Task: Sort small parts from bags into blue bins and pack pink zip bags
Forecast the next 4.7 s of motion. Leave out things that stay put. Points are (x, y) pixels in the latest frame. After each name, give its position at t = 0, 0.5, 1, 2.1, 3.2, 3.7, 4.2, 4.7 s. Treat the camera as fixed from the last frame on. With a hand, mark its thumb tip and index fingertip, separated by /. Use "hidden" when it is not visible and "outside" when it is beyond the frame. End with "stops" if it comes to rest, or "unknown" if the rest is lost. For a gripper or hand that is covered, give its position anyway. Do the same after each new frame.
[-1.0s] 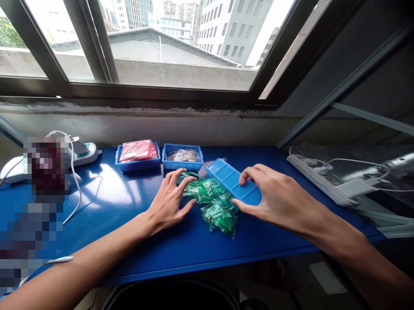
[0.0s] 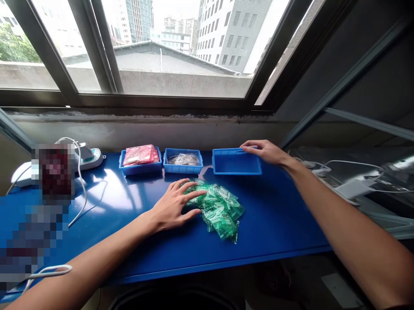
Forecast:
blue plastic bin: (237, 162) (219, 163) (219, 163) (219, 163) (219, 163) (219, 163) (219, 163) (225, 162)
blue plastic bin: (182, 162) (182, 162) (182, 162) (182, 173) (186, 146) (179, 150) (185, 160) (182, 157)
bunch of clear parts bags: (183, 159) (183, 159) (182, 160) hidden (185, 193) stops
left hand: (201, 211)/(207, 193) (199, 213)/(206, 193) (199, 213)/(206, 193) (193, 212)/(204, 210) (189, 193)/(189, 176) (185, 183)/(183, 181) (176, 176)/(182, 169) (177, 173)/(180, 164)
right hand: (240, 148)/(239, 152) (212, 143)/(211, 144) (189, 153)/(188, 153) (197, 181)/(197, 175) (189, 134)/(192, 135) (180, 139)/(183, 140) (190, 149)/(190, 149) (211, 164)/(210, 164)

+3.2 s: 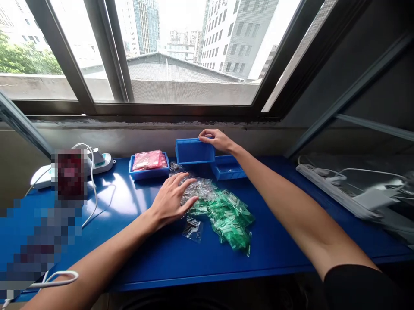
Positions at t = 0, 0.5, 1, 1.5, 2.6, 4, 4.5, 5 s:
blue plastic bin: (195, 152) (187, 155) (192, 165) stops
blue plastic bin: (149, 167) (149, 167) (149, 167) (149, 167) (149, 167) (149, 167) (150, 171) (159, 176)
stack of pink zip bags: (149, 160) (149, 160) (149, 160) (149, 160) (149, 160) (149, 160) (149, 165) (164, 178)
left hand: (197, 198)/(197, 181) (193, 188)/(191, 186) (184, 181)/(190, 174) (184, 178)/(188, 169) (178, 178)/(181, 166) (157, 162)/(156, 150) (143, 163)/(140, 164) unknown
right hand: (197, 140)/(200, 141) (188, 144)/(191, 146) (198, 155)/(197, 155) (219, 169)/(218, 169) (204, 169)/(201, 165) (222, 238)/(224, 188) (223, 164)/(232, 135) (233, 165)/(238, 140)

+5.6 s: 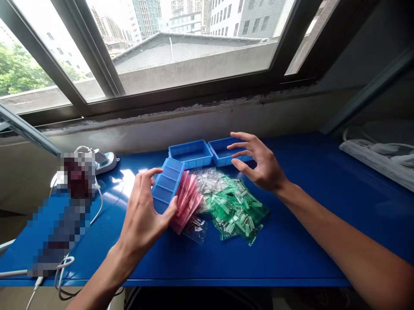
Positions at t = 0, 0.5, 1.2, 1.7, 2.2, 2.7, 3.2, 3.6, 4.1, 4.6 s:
blue plastic bin: (166, 184) (154, 177) (146, 161) stops
stack of pink zip bags: (186, 201) (177, 199) (177, 199) (177, 199) (173, 201) (170, 209) stops
small green parts bag: hidden hidden hidden hidden hidden hidden hidden hidden (221, 204) (200, 177)
left hand: (173, 194)/(163, 171) (155, 187)/(151, 165) (140, 154)/(143, 157) (178, 204)/(173, 175) (172, 205)/(174, 178) (182, 166)/(177, 167) (182, 170)/(177, 166) (197, 183)/(200, 177) (201, 198)/(208, 202) (192, 179)/(192, 175)
right hand: (231, 160)/(229, 135) (228, 164)/(223, 141) (228, 161)/(222, 144) (230, 158)/(223, 145) (229, 159)/(221, 156) (227, 156)/(221, 156) (228, 158)/(223, 156) (221, 199)/(230, 195) (222, 211)/(238, 201) (199, 184)/(209, 180)

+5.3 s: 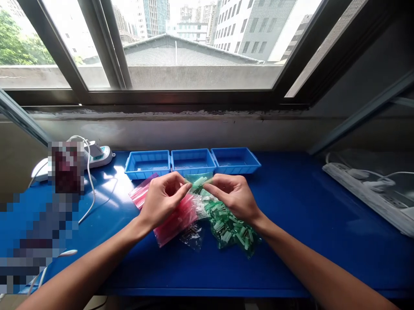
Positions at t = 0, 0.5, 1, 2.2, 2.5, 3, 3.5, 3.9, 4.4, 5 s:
small green parts bag: (198, 183) (200, 181) (200, 180) (199, 180) (200, 182) (234, 160) (226, 162) stops
small green parts bag: hidden hidden hidden hidden hidden hidden (232, 191) (230, 188) (224, 179) (201, 184)
left hand: (195, 185)/(187, 193) (185, 184)/(193, 179) (191, 186)/(192, 188) (185, 183)/(195, 175) (191, 185)/(189, 196) (190, 187)/(193, 196) (192, 189)/(196, 196) (193, 190)/(196, 197) (193, 188)/(197, 195) (193, 185)/(192, 191)
right hand: (200, 187)/(205, 195) (211, 188)/(201, 175) (206, 186)/(203, 188) (211, 186)/(202, 178) (207, 186)/(207, 194) (234, 155)/(239, 165) (225, 184)/(238, 191) (226, 191)/(238, 192) (230, 180)/(240, 180) (206, 189)/(211, 189)

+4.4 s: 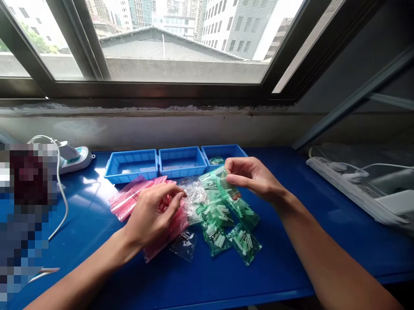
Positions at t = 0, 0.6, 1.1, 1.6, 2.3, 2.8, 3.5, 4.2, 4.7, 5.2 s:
small green parts bag: (215, 181) (191, 188) (191, 189) (189, 186) (190, 193) (190, 185) (190, 194) (217, 161) stops
small green parts bag: hidden hidden hidden hidden hidden hidden hidden hidden (224, 196) (196, 193)
left hand: (182, 193)/(186, 200) (182, 190)/(181, 196) (181, 190)/(181, 194) (175, 190)/(182, 181) (185, 191)/(175, 204) (181, 190)/(179, 193) (181, 189)/(176, 204) (176, 185)/(176, 205) (178, 188)/(177, 207) (185, 193)/(187, 197)
right hand: (222, 183)/(232, 181) (196, 193)/(202, 193) (196, 190)/(190, 190) (204, 188)/(192, 179) (195, 192)/(202, 207) (197, 191)/(192, 190) (197, 193)/(200, 204) (220, 159)/(223, 167) (227, 198)/(235, 198) (198, 193)/(194, 190)

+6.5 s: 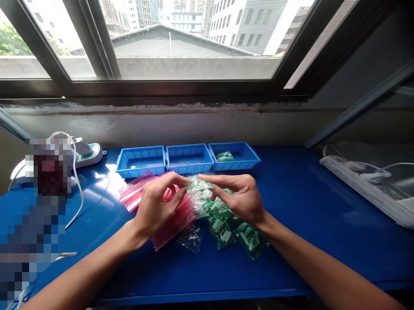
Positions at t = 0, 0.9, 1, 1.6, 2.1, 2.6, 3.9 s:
small green parts bag: (199, 187) (199, 187) (199, 188) (198, 183) (199, 189) (226, 150) (219, 156)
small green parts bag: hidden hidden hidden hidden hidden (227, 193) (205, 179)
left hand: (186, 186)/(190, 186) (191, 184)/(186, 196) (192, 184)/(187, 195) (183, 184)/(190, 179) (188, 184)/(184, 198) (186, 183)/(185, 199) (196, 189)/(196, 188)
right hand: (206, 185)/(196, 181) (203, 189)/(207, 202) (202, 191)/(209, 201) (208, 186)/(199, 174) (201, 196)/(211, 206) (232, 150)/(230, 157) (206, 180)/(219, 180)

